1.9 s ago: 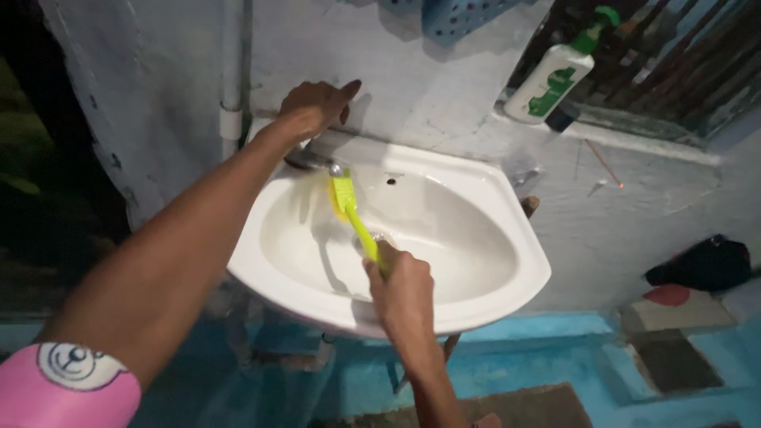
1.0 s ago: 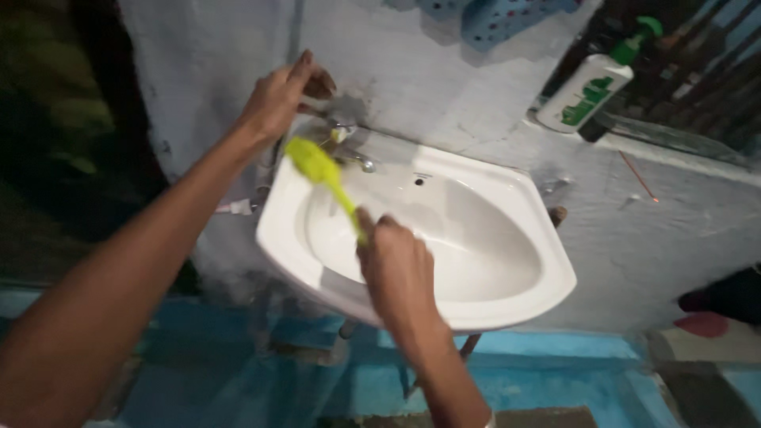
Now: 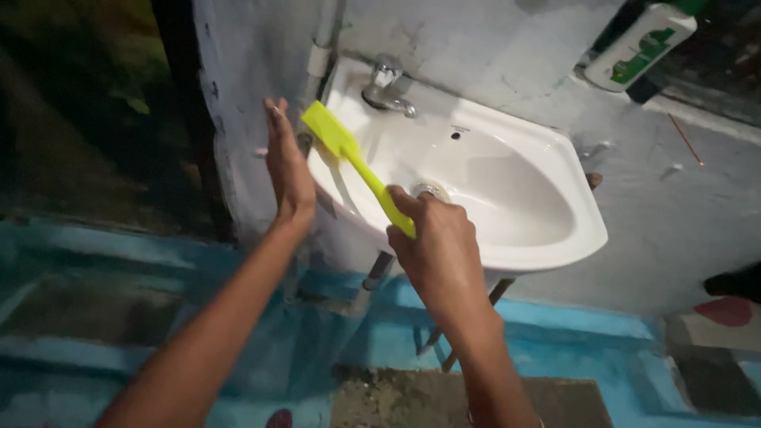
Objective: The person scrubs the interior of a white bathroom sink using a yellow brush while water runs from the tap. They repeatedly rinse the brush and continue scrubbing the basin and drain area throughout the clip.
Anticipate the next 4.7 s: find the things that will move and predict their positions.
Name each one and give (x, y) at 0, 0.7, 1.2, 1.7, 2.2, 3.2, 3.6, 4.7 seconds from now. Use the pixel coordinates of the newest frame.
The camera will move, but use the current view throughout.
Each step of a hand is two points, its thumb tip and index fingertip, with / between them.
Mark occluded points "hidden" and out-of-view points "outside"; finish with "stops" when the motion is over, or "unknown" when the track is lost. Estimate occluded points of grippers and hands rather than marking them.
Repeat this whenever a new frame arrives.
yellow scrub brush: (360, 166) (547, 236) (541, 245) (511, 246) (596, 238) (531, 153) (554, 170) (419, 194)
left hand: (276, 118)/(271, 102) (399, 169)/(347, 118) (462, 135)/(436, 79) (511, 186)/(498, 127) (500, 208)/(491, 151) (493, 215)/(493, 152) (496, 216)/(498, 150) (522, 203)/(502, 144)
right hand: (393, 236)/(392, 189) (565, 299)/(558, 278) (555, 312)/(548, 290) (531, 314)/(541, 286) (601, 305)/(610, 281) (545, 200)/(547, 193) (560, 218)/(568, 207) (509, 227)/(508, 223)

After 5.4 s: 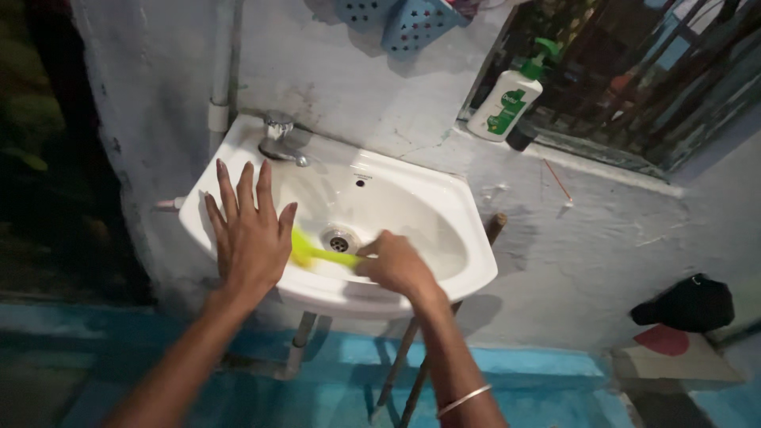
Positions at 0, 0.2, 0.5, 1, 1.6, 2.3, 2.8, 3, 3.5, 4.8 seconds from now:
yellow scrub brush: (328, 256) (370, 247) (308, 258) (316, 257) (311, 254) (277, 231) (276, 238) (276, 188) (261, 242) (445, 290)
left hand: (294, 209)/(265, 162) (294, 212)/(266, 164) (290, 203)/(256, 159) (290, 204)/(251, 157) (287, 210)/(238, 156) (261, 213)/(208, 166) (258, 218)/(186, 173) (259, 212)/(186, 169) (203, 219)/(157, 192) (312, 213)/(280, 168)
right hand: (362, 270)/(360, 257) (390, 257)/(396, 252) (320, 273)/(323, 255) (347, 285)/(343, 258) (326, 280)/(328, 251) (301, 265)/(292, 223) (320, 285)/(310, 241) (306, 237)/(306, 200) (306, 299)/(298, 252) (472, 328)/(472, 316)

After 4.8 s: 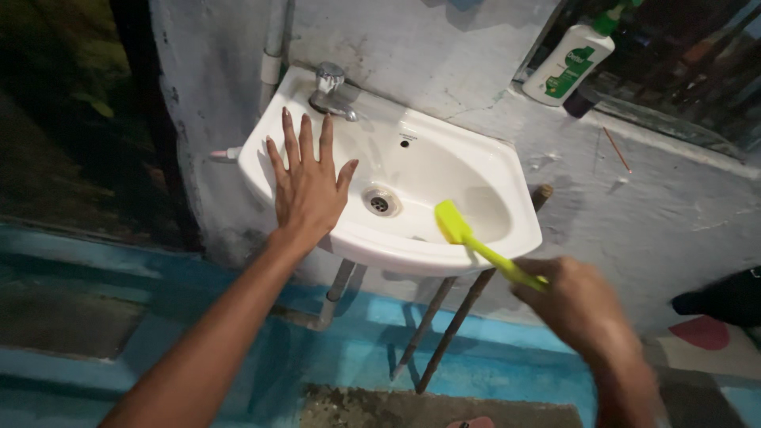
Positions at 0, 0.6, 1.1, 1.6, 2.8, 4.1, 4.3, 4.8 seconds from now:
yellow scrub brush: (484, 250) (460, 219) (448, 203) (393, 219) (428, 209) (452, 164) (493, 184) (527, 188)
left hand: (355, 165)/(326, 116) (353, 163)/(325, 119) (351, 162)/(322, 118) (349, 159)/(316, 114) (341, 159)/(308, 108) (350, 161)/(321, 113) stops
right hand: (509, 288)/(509, 277) (479, 224)/(489, 228) (466, 211)/(461, 212) (433, 231)/(428, 221) (448, 223)/(454, 222) (464, 201)/(467, 184) (515, 222)/(520, 209) (549, 221)/(544, 214)

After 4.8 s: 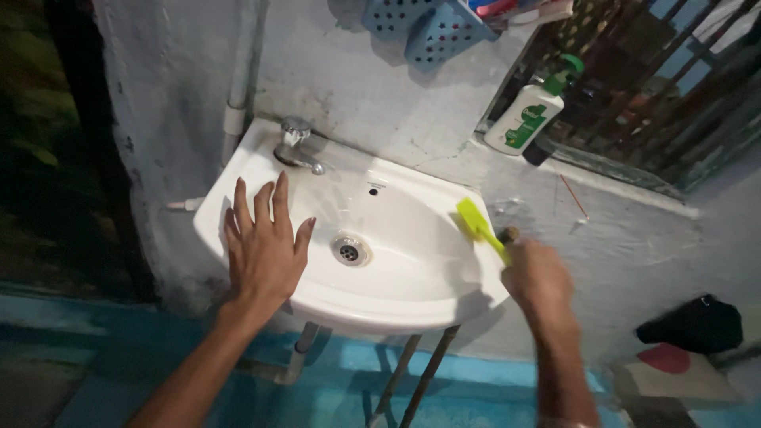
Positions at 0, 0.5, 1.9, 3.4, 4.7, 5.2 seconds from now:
yellow scrub brush: (487, 234) (481, 234) (341, 273) (366, 222) (361, 190) (347, 190)
chrome tap knob: (295, 131) (295, 131) (295, 131) (279, 127) (285, 133) (285, 133)
left hand: (312, 225)/(281, 176) (315, 226)/(287, 182) (307, 225)/(278, 182) (282, 141)/(278, 112) (282, 217)/(261, 165) (279, 209)/(255, 164)
right hand: (511, 267)/(506, 258) (501, 278)/(496, 266) (398, 292)/(390, 282) (398, 240)/(384, 248) (382, 235)/(384, 202) (373, 232)/(368, 207)

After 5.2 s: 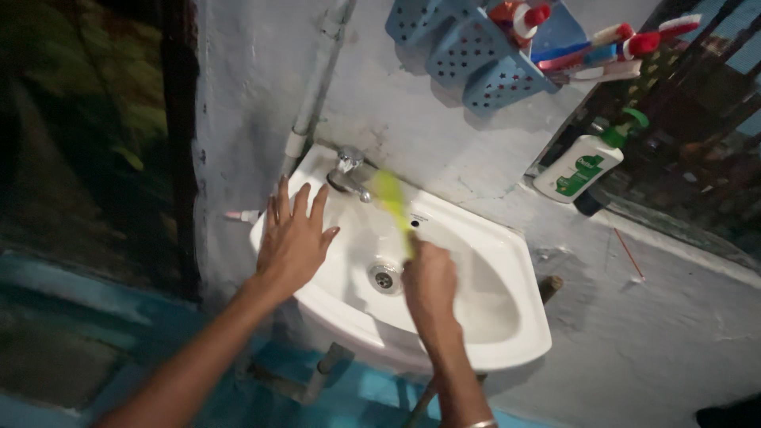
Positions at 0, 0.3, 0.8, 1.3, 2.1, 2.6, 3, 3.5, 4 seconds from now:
yellow scrub brush: (401, 219) (511, 261) (439, 225) (409, 229) (345, 213) (353, 212) (340, 261) (392, 315) (485, 356)
left hand: (337, 230)/(322, 187) (334, 226)/(319, 184) (332, 220)/(317, 181) (319, 207)/(293, 169) (313, 198)/(281, 162) (296, 198)/(256, 158) (259, 205)/(207, 164) (265, 200)/(223, 157) (345, 221)/(323, 172)
right hand: (421, 263)/(419, 237) (518, 299)/(521, 278) (453, 275)/(459, 241) (427, 286)/(437, 248) (376, 267)/(359, 231) (375, 270)/(363, 227) (389, 322)/(367, 270) (452, 377)/(423, 323) (549, 410)/(528, 383)

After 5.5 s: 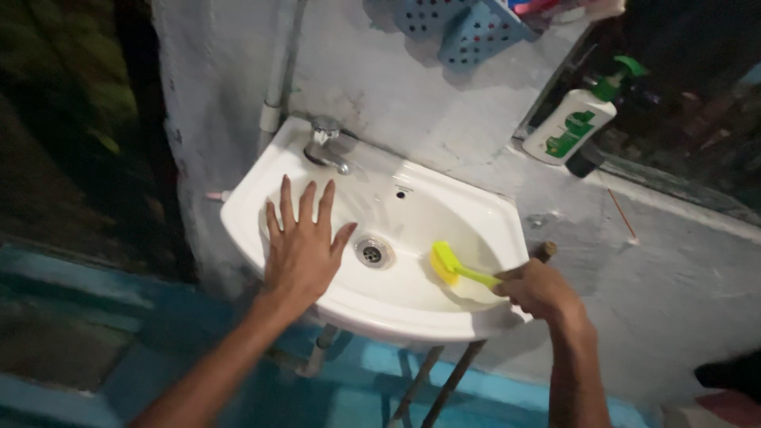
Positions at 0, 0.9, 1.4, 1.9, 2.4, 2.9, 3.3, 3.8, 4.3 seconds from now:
yellow scrub brush: (468, 272) (342, 260) (375, 272) (380, 269) (390, 268) (437, 273) (364, 279) (375, 280) (415, 268)
left hand: (353, 225)/(328, 182) (338, 209)/(310, 169) (342, 223)/(318, 184) (344, 239)/(326, 194) (342, 240)/(329, 200) (350, 230)/(325, 184) (349, 230)/(324, 187) (349, 228)/(338, 223) (347, 225)/(331, 218)
right hand: (491, 286)/(492, 278) (351, 278)/(354, 265) (419, 289)/(414, 274) (422, 288)/(421, 274) (430, 281)/(428, 271) (459, 281)/(463, 280) (390, 311)/(374, 275) (363, 289)/(377, 270) (411, 219)/(425, 252)

